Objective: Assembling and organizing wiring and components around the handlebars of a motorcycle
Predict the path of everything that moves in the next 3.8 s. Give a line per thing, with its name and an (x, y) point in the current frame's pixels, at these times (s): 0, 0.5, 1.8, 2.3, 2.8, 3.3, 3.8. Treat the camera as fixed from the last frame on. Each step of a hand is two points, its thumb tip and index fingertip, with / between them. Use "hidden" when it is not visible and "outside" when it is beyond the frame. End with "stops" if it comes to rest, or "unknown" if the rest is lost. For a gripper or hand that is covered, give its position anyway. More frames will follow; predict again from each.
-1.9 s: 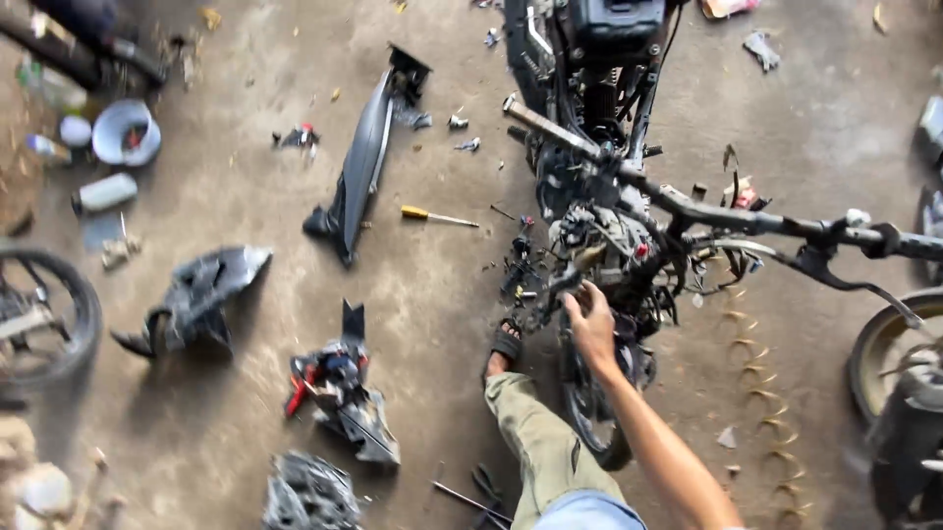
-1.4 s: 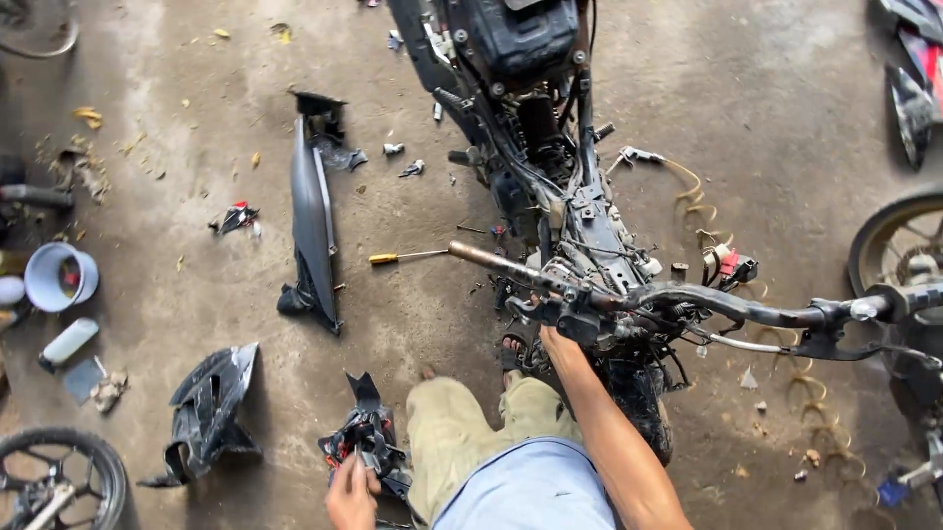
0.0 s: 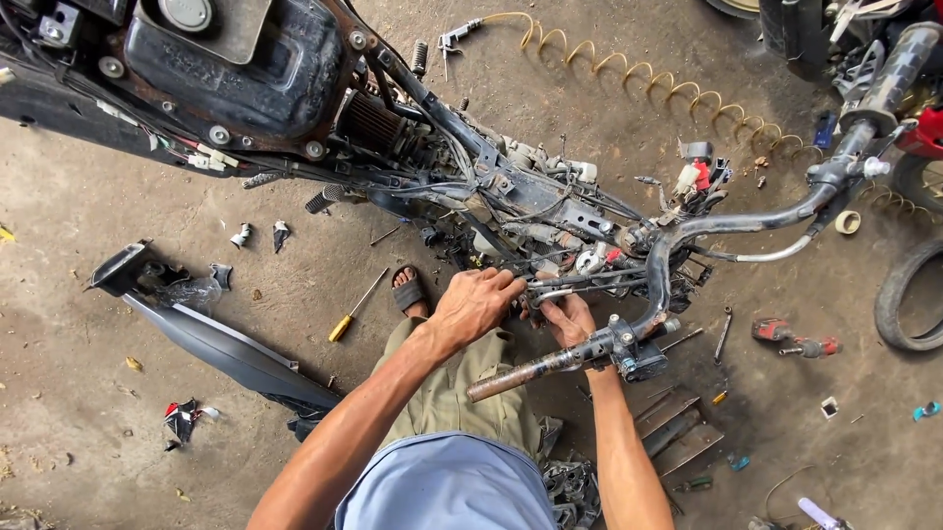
ignition lock assembly with wires: (535, 299) (534, 299) (534, 287) (533, 283) (537, 284) (534, 275) (538, 291)
small hex key: hidden hidden (532, 292) (529, 291) (527, 295) (532, 300) (536, 253)
left hand: (511, 293)/(512, 296) (506, 298)/(509, 294) (523, 303)/(518, 304) (527, 300)/(532, 297) (526, 297)/(530, 299) (533, 295)/(542, 308) (541, 275)/(546, 256)
right hand: (540, 305)/(536, 274) (542, 308)/(534, 279) (529, 306)/(540, 272) (531, 302)/(544, 270) (530, 297)/(548, 264) (521, 298)/(542, 265) (528, 313)/(533, 284)

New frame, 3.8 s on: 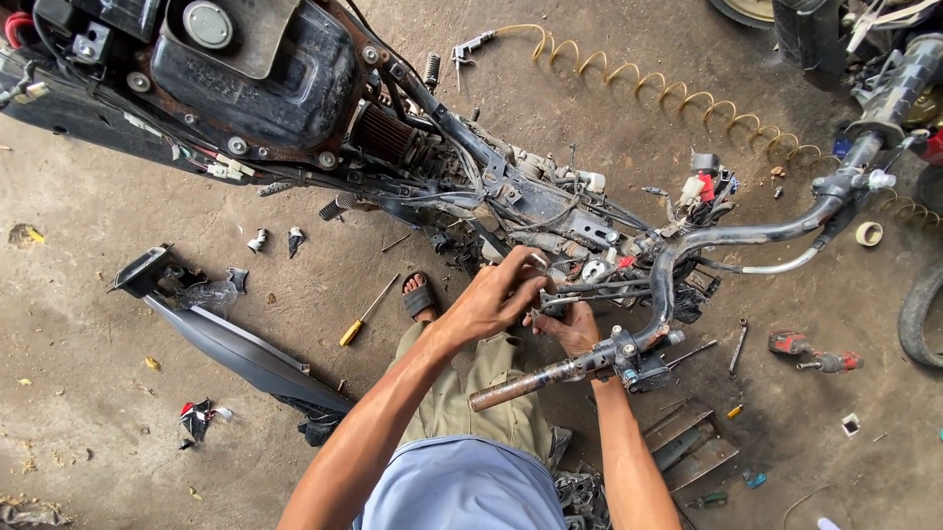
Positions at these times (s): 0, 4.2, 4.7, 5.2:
left hand: (542, 282)/(546, 264) (548, 264)/(558, 257) (551, 292)/(555, 277) (552, 302)/(559, 277)

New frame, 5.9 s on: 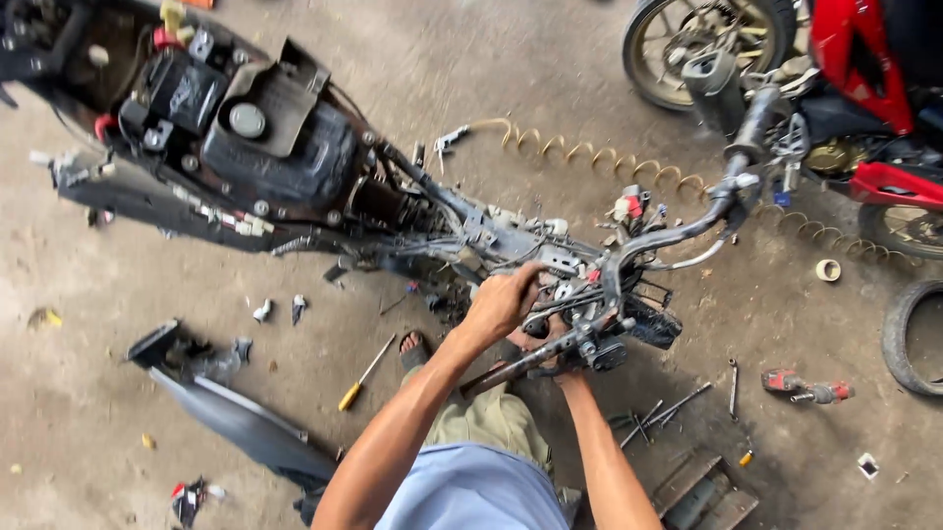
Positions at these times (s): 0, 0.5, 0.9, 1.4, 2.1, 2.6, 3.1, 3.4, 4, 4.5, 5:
ignition lock assembly with wires: (536, 324) (541, 328) (539, 328) (537, 328) (534, 327) (534, 329) (527, 326) (536, 337) (534, 338) (536, 341) (532, 347)
small hex key: hidden hidden (514, 294) (528, 300) (527, 305) (528, 292) (500, 300) (414, 277) (508, 321) (518, 292) (524, 260)
left hand: (535, 287)/(541, 281) (539, 289)/(550, 279) (526, 309)/(538, 287) (530, 310)/(523, 311) (530, 310)/(521, 310) (528, 311)/(521, 311) (498, 297)/(501, 297) (425, 293)/(435, 286) (523, 334)/(520, 320) (529, 313)/(525, 312) (533, 275)/(526, 282)
right hand: (502, 318)/(527, 311) (507, 344)/(522, 328) (500, 330)/(528, 321) (493, 326)/(525, 325) (497, 325)/(527, 324) (498, 328)/(527, 322) (507, 315)/(534, 323) (510, 336)/(532, 325) (525, 358)/(526, 325) (526, 346)/(527, 326) (527, 342)/(529, 326)

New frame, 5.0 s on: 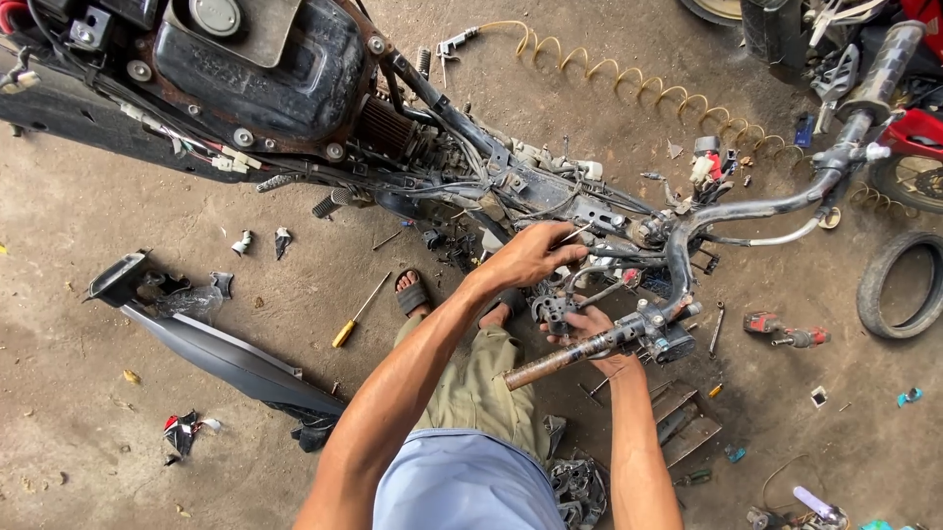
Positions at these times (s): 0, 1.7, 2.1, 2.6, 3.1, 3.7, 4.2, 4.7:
motorcycle handlebar: (682, 231) (682, 231) (682, 231) (650, 261) (685, 234) (697, 229) (710, 246) (679, 226)
small hex key: (578, 231) hidden (488, 432) hidden hidden hidden hidden hidden
left hand: (588, 251)/(577, 256) (440, 485)/(435, 492) (486, 437)/(484, 439) (570, 378)/(595, 378) (612, 357)/(623, 343) (613, 344)/(625, 336) (621, 365)/(625, 352) (631, 352)/(591, 317)
right hand: (562, 315)/(561, 295) (525, 391)/(516, 383) (644, 468)/(644, 463) (577, 453)/(575, 448) (605, 457)/(602, 445) (628, 441)/(623, 427) (609, 443)/(603, 428) (640, 429)/(632, 419)

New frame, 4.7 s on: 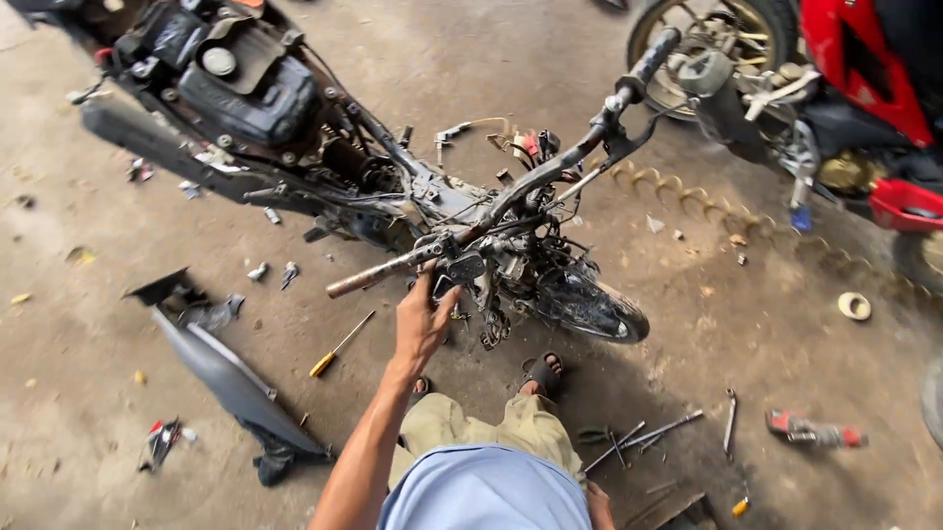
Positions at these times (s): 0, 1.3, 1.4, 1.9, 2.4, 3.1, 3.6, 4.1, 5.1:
motorcycle handlebar: (508, 199) (508, 199) (508, 199) (508, 199) (508, 199) (508, 199) (508, 199) (508, 199) (543, 178)
long L-shaped hex key: (660, 452) (660, 452) (660, 452) (660, 452) (667, 448) (678, 405) (439, 178) (441, 185) (443, 235)
left hand: (452, 286)/(432, 263) (372, 340)/(364, 331) (405, 348)/(401, 343) (596, 517)/(596, 485) (646, 493)/(631, 478) (669, 424)/(670, 403) (433, 201)/(451, 198) (451, 210)/(465, 208) (428, 247)/(411, 263)
right hand: (581, 483)/(578, 475) (559, 510)/(558, 512) outside (601, 491)/(593, 490) (659, 447)/(657, 450) (642, 433)/(630, 428) (456, 257)/(486, 236) (452, 232)/(475, 224) (478, 230)/(490, 225)

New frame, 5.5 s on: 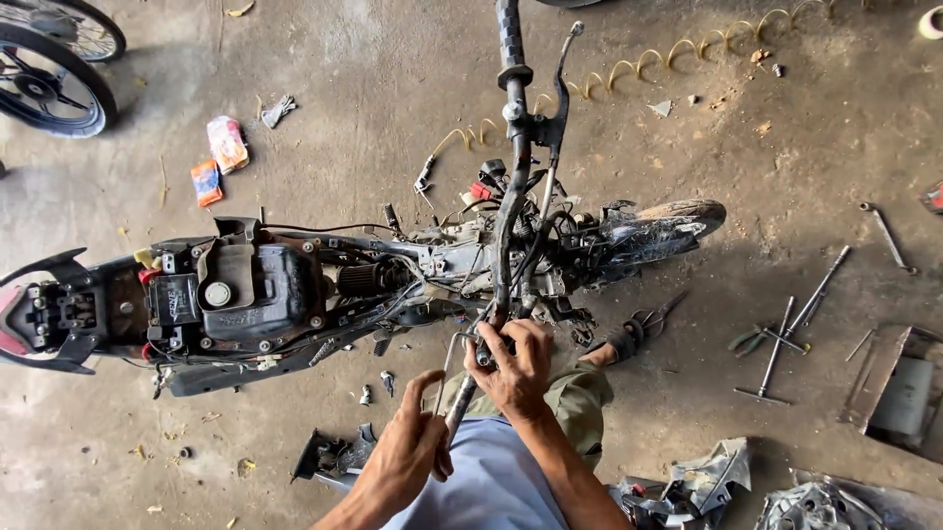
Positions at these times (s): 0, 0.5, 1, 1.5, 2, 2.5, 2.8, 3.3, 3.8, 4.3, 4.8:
long L-shaped hex key: (446, 368) (431, 380) (465, 294) (430, 355) (438, 308) (434, 311) (425, 361) (429, 353) (441, 360) (448, 365) (458, 347)
left hand: (436, 415)/(441, 377) (454, 457)/(472, 438) (505, 249)/(502, 247) (434, 389)/(437, 377) (468, 277)/(468, 277) (474, 285)/(477, 281) (427, 401)/(435, 391) (418, 386)/(422, 389) (415, 373)/(429, 385) (427, 362)/(432, 370) (449, 342)/(453, 333)
right hand: (467, 340)/(481, 320) (474, 339)/(483, 326) (470, 344)/(504, 320) (472, 358)/(497, 331) (475, 351)/(501, 327) (474, 355)/(500, 328) (473, 358)/(498, 332) (571, 359)/(577, 326) (539, 348)/(526, 331) (547, 351)/(528, 336) (540, 341)/(539, 316)

